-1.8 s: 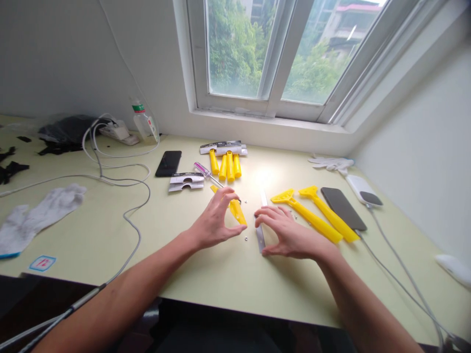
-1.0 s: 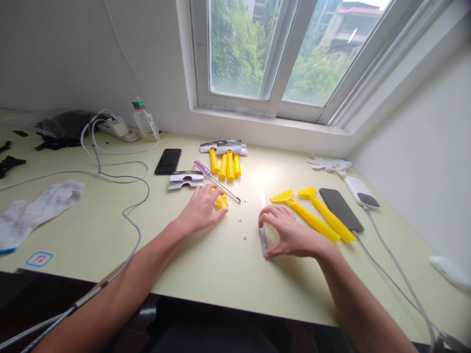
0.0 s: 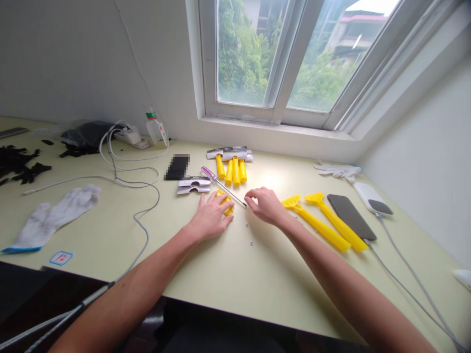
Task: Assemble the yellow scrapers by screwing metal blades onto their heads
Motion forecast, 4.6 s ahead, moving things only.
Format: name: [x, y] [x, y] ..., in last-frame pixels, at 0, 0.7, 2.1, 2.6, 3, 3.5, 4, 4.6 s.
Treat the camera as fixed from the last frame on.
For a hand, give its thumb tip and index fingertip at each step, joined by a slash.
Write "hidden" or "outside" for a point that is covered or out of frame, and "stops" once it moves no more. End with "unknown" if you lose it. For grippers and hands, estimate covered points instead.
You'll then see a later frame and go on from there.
yellow plastic clamp plate: [227, 205] [223, 205] [249, 197] stops
screwdriver with clear purple handle: [220, 183] [215, 181] [425, 189] [445, 193] [437, 198] [307, 196] [333, 190] [357, 198]
yellow scraper handle without blade: [317, 224] [317, 224] [317, 224] [317, 224] [317, 224] [315, 221] [337, 219] [333, 222]
yellow scraper handle without blade: [337, 222] [337, 222] [337, 222] [337, 222] [337, 222] [336, 215] [345, 214] [348, 220]
small metal nut: [252, 242] [252, 242] hidden hidden [253, 207] stops
small metal nut: [247, 225] [247, 225] hidden hidden [251, 204] stops
left hand: [232, 215]/[235, 208] [232, 215]/[235, 207] [247, 242]/[257, 246] [251, 211]/[255, 217] [248, 205]/[251, 206] [241, 215]/[248, 215] stops
right hand: [247, 199]/[246, 204] [235, 194]/[238, 199] [319, 193]/[321, 194] [322, 192]/[325, 191] [334, 193]/[330, 190] [317, 208]/[317, 215] [331, 204]/[338, 214] [350, 211]/[362, 219]

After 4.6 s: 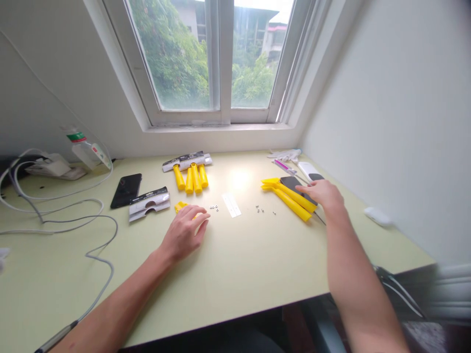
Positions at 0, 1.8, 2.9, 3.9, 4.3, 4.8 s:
screwdriver with clear purple handle: [297, 176] [197, 237] [211, 245] [205, 245] stops
yellow scraper with blade: [196, 176] [196, 176] [196, 180] [163, 200] [203, 193] [198, 184]
black and white cardboard sleeve: [194, 160] [194, 160] [191, 162] [137, 184] [190, 173] [189, 167]
left hand: [205, 222]/[211, 219] [178, 241]/[196, 227] [204, 255]/[202, 253] [171, 208]/[179, 195] [204, 209]/[205, 192] [190, 200]/[188, 181]
right hand: [296, 188]/[306, 191] [222, 235]/[222, 239] [188, 175]/[193, 171] [169, 198]/[172, 202] [223, 139]/[213, 145] [218, 141]/[217, 148]

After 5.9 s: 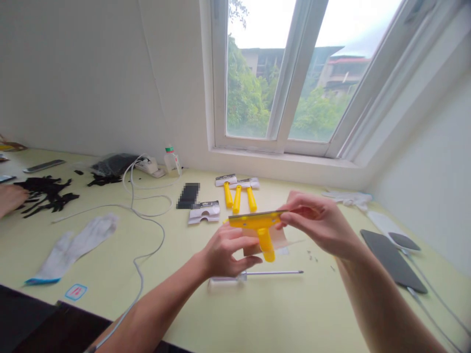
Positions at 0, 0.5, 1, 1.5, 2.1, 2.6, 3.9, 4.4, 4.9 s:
screwdriver with clear purple handle: [250, 276] [250, 276] [250, 276] [250, 276] [254, 275] [356, 254] [290, 213] [290, 217] [287, 219]
yellow scraper with blade: [263, 233] [316, 189] [280, 208] [246, 227] [220, 217] [246, 252] [241, 261] stops
black and white cardboard sleeve: [263, 241] [249, 226] [205, 207] stops
left hand: [259, 257]/[263, 245] [236, 227]/[239, 222] [200, 211]/[197, 204] [231, 220]/[246, 224] [225, 217]/[228, 215] [238, 259]/[258, 252] [235, 267]/[258, 264] stops
right hand: [283, 214]/[284, 216] [371, 180]/[368, 183] [303, 183]/[303, 188] [262, 197]/[262, 204] [229, 293]/[224, 285] [357, 230]/[347, 207] [294, 195]/[298, 182] [289, 205]/[291, 195] [290, 198]/[303, 198]

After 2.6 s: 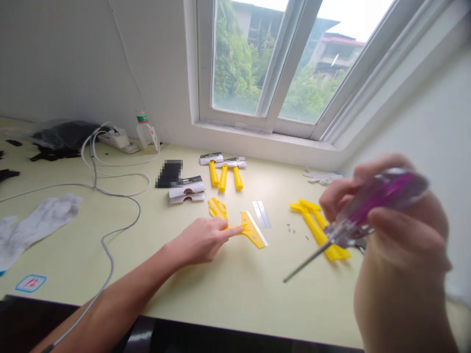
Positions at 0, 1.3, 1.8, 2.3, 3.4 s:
screwdriver with clear purple handle: [346, 231] [277, 193] stops
yellow scraper with blade: [232, 230] [227, 239] stops
left hand: [223, 238]/[244, 230] [220, 245]/[242, 241] stops
right hand: [362, 210]/[355, 186] [283, 175]/[289, 162] [280, 185]/[282, 174] [282, 177]/[293, 178] [283, 168]/[287, 169]

